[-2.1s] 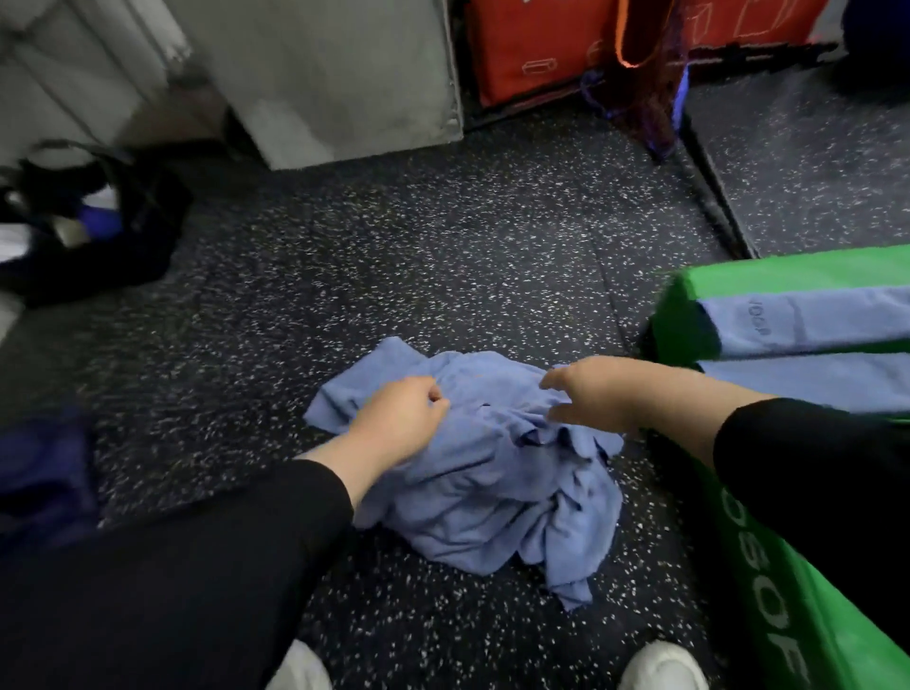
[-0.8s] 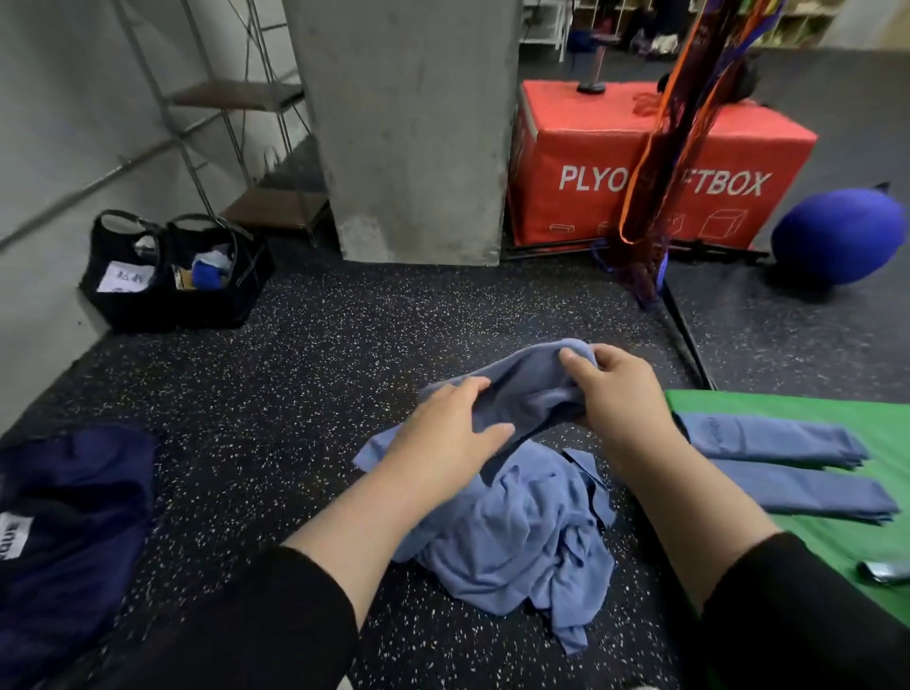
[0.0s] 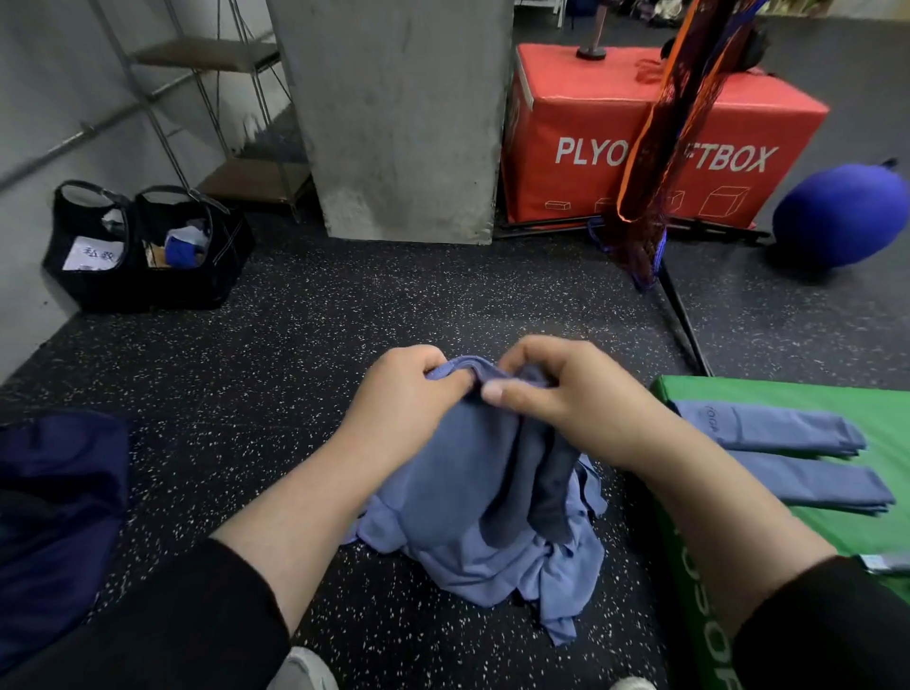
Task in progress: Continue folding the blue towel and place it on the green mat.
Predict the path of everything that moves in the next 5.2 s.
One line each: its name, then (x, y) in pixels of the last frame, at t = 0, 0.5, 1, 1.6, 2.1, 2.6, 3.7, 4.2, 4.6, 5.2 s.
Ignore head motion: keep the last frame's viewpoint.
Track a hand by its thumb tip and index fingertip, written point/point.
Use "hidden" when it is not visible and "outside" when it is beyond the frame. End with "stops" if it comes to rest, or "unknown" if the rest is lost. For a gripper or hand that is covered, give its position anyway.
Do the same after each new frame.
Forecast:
blue towel: (483, 462) (510, 438) (522, 471) (463, 400) (517, 470) (511, 449) (496, 450) (478, 436) (489, 445) (483, 467)
left hand: (468, 372)/(431, 395) (454, 361)/(415, 381) (528, 365)/(519, 349) (395, 281)/(388, 323) (504, 363)/(485, 391) (514, 390)/(509, 400) (461, 363)/(452, 375) (489, 375)/(497, 378) (506, 404)/(518, 420) (497, 373)/(482, 392)
right hand: (484, 386)/(507, 388) (553, 362)/(558, 382) (521, 364)/(521, 372) (525, 377)/(533, 391) (509, 378)/(522, 382) (512, 380)/(504, 379) (528, 378)/(528, 394) (504, 381)/(481, 391) (514, 371)/(495, 376) (505, 390)/(487, 383)

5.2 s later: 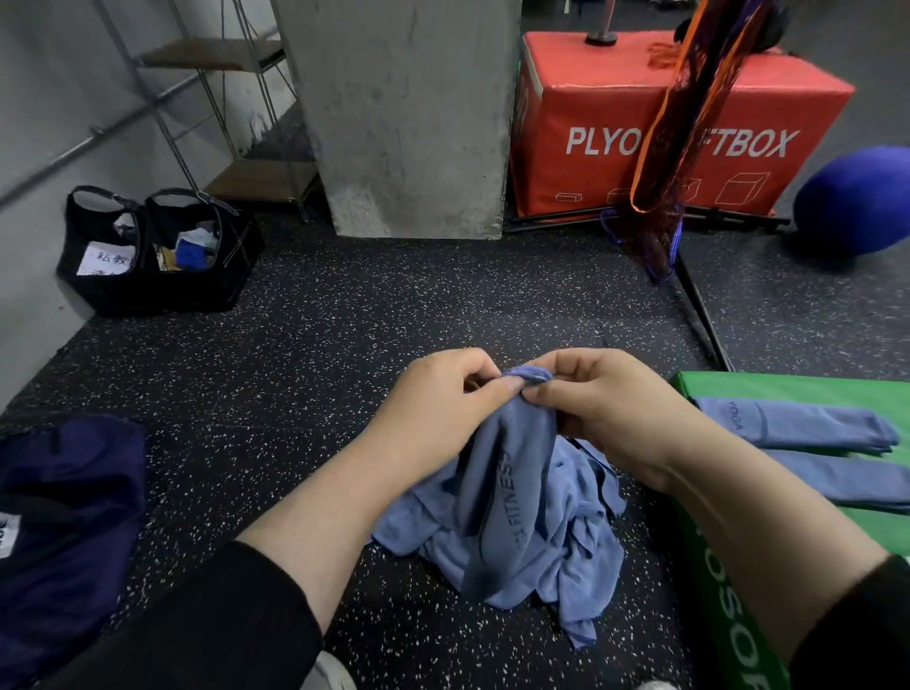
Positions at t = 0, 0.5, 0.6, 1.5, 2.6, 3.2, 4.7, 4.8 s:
blue towel: (505, 477) (508, 467) (511, 459) (500, 448) (508, 418) (473, 434) (495, 417) (498, 413)
left hand: (516, 378)/(501, 397) (494, 420)/(498, 422) (470, 423)/(461, 427) (352, 420)/(374, 414) (362, 341)/(327, 389) (453, 313)/(453, 337) (361, 367)/(355, 392) (353, 351)/(359, 372)
right hand: (525, 396)/(507, 389) (551, 374)/(544, 393) (555, 373)/(545, 391) (640, 378)/(631, 390) (662, 333)/(646, 332) (617, 389)/(630, 357) (631, 339)/(613, 345) (633, 333)/(617, 337)

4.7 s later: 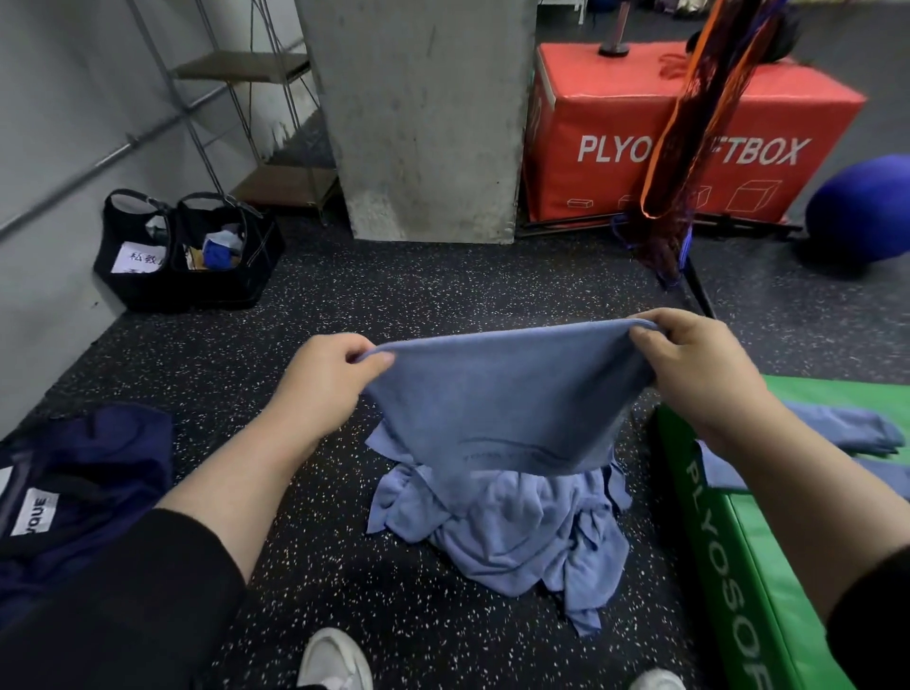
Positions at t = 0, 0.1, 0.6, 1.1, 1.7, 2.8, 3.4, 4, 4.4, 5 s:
blue towel: (505, 398) (508, 394) (493, 422) (515, 428) (512, 431) (495, 408) (496, 436) (506, 398) (500, 415) (509, 410)
left hand: (383, 352)/(377, 374) (377, 336)/(381, 355) (420, 328)/(419, 351) (525, 355)/(522, 367) (525, 365)/(533, 362) (485, 367)/(453, 372) (471, 368)/(451, 386) (495, 357)/(527, 363) (509, 371)/(502, 350) (503, 393)/(509, 377)
right hand: (632, 328)/(615, 333) (633, 322)/(618, 326) (602, 351)/(590, 370) (527, 363)/(500, 370) (530, 364)/(505, 369) (556, 360)/(530, 363) (517, 382)/(515, 391) (506, 353)/(508, 376) (529, 361)/(502, 343) (524, 355)/(534, 351)

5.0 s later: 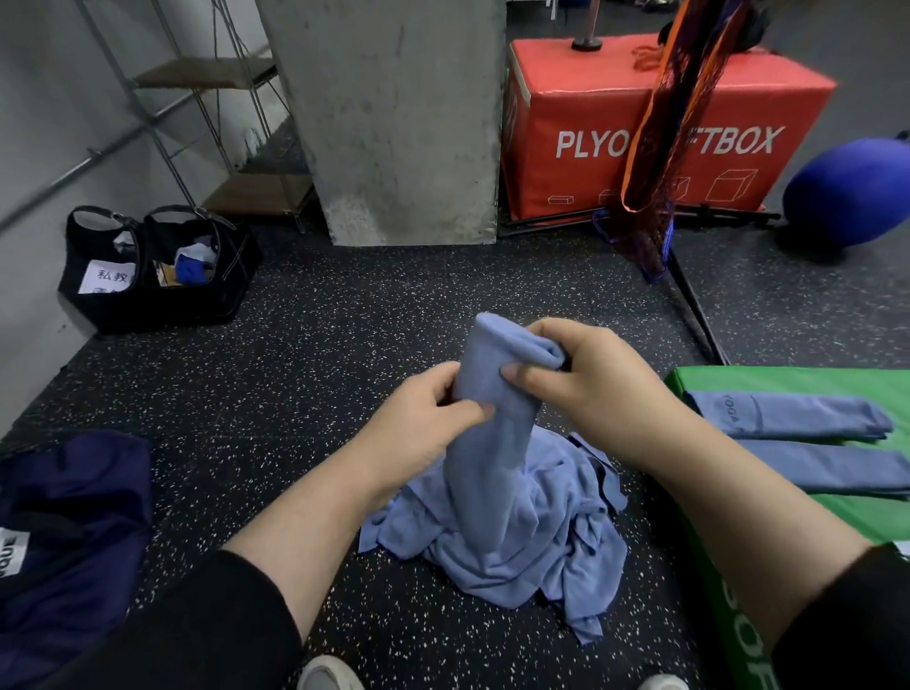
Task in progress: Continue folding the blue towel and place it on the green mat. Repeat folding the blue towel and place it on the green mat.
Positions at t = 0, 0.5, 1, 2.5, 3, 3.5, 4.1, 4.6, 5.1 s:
blue towel: (493, 430) (560, 488) (549, 492) (698, 439) (854, 450) (837, 452) (849, 447) (826, 467) (826, 467)
blue towel: hidden hidden hidden hidden hidden hidden hidden (518, 491) (488, 484)
left hand: (486, 410)/(492, 392) (494, 464)/(513, 444) (446, 456)/(446, 451) (525, 398)/(528, 404) (699, 439)/(691, 448) (731, 451)/(729, 455) (741, 470)/(725, 453) (483, 469)/(471, 462) (469, 489)/(462, 484)
right hand: (506, 371)/(516, 366) (588, 318)/(583, 320) (620, 344)/(622, 336) (760, 405)/(766, 404) (907, 447)/(906, 448) outside (791, 449)/(790, 441) (558, 454)/(557, 436) (504, 473)/(497, 465)

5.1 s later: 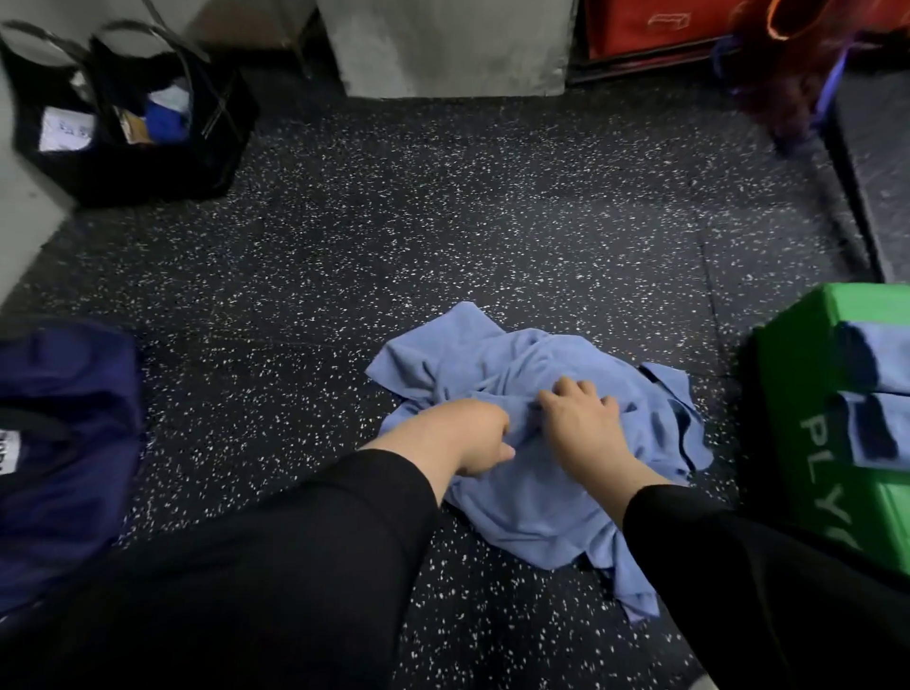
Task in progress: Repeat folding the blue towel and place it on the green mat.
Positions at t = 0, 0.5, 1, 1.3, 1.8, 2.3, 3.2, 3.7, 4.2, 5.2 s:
blue towel: (533, 434) (562, 443) (702, 512) (606, 624) (595, 552) (548, 489) (639, 495) (621, 555) (491, 375) (576, 439)
left hand: (507, 444)/(497, 432) (549, 373)/(528, 356) (493, 280)/(510, 291) (454, 151)/(430, 296) (618, 166)/(625, 270) (368, 36)/(329, 199) (604, 323)/(631, 222) (538, 229)/(482, 301) (302, 123)/(300, 221) (642, 237)/(640, 266)
right hand: (555, 416)/(546, 404) (557, 302)/(561, 316) outside (810, 268)/(870, 301) (711, 208)/(729, 310) (627, 336)/(675, 369) (700, 314)/(724, 362) (669, 327)/(722, 357) (776, 325)/(855, 394) (648, 326)/(573, 368)

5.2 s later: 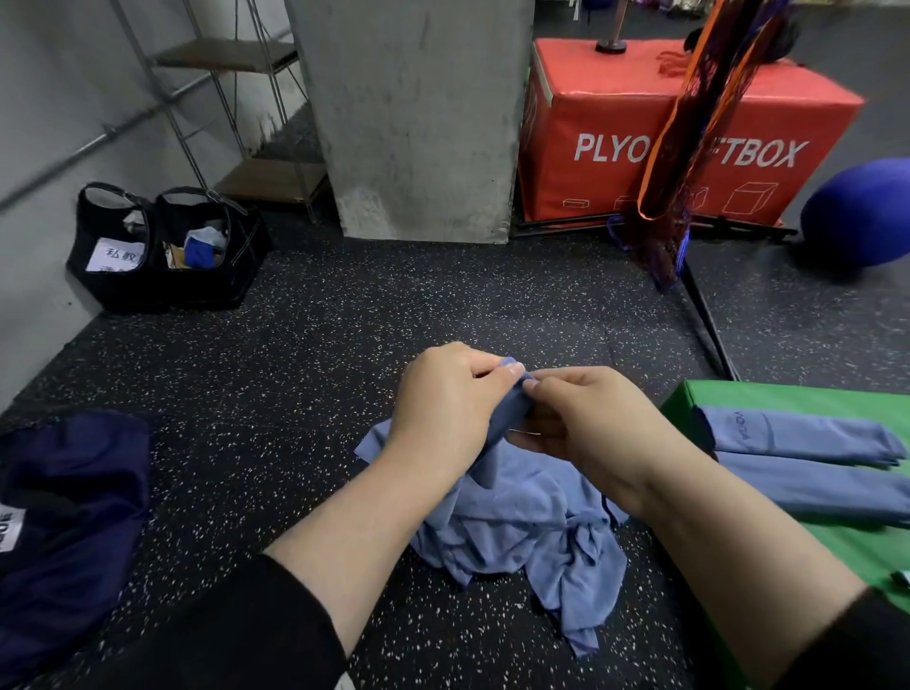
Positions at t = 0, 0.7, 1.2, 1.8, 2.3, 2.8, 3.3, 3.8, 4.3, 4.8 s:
blue towel: (498, 427) (527, 419) (541, 492) (500, 439) (499, 423) (493, 390) (477, 438) (472, 461) (494, 445) (504, 410)
left hand: (516, 356)/(520, 366) (517, 356)/(518, 396) (533, 430)/(506, 423) (373, 398)/(374, 412) (345, 317)/(340, 353) (354, 293)/(357, 328) (459, 330)/(457, 355) (506, 384)/(461, 411) (451, 424)/(411, 431) (356, 350)/(366, 362)
right hand: (525, 388)/(497, 404) (560, 360)/(540, 367) (583, 365)/(558, 382) (631, 363)/(611, 374) (650, 336)/(639, 341) (655, 336)/(643, 340) (585, 414)/(588, 371) (509, 363)/(524, 373) (596, 348)/(586, 359) (686, 334)/(681, 353)

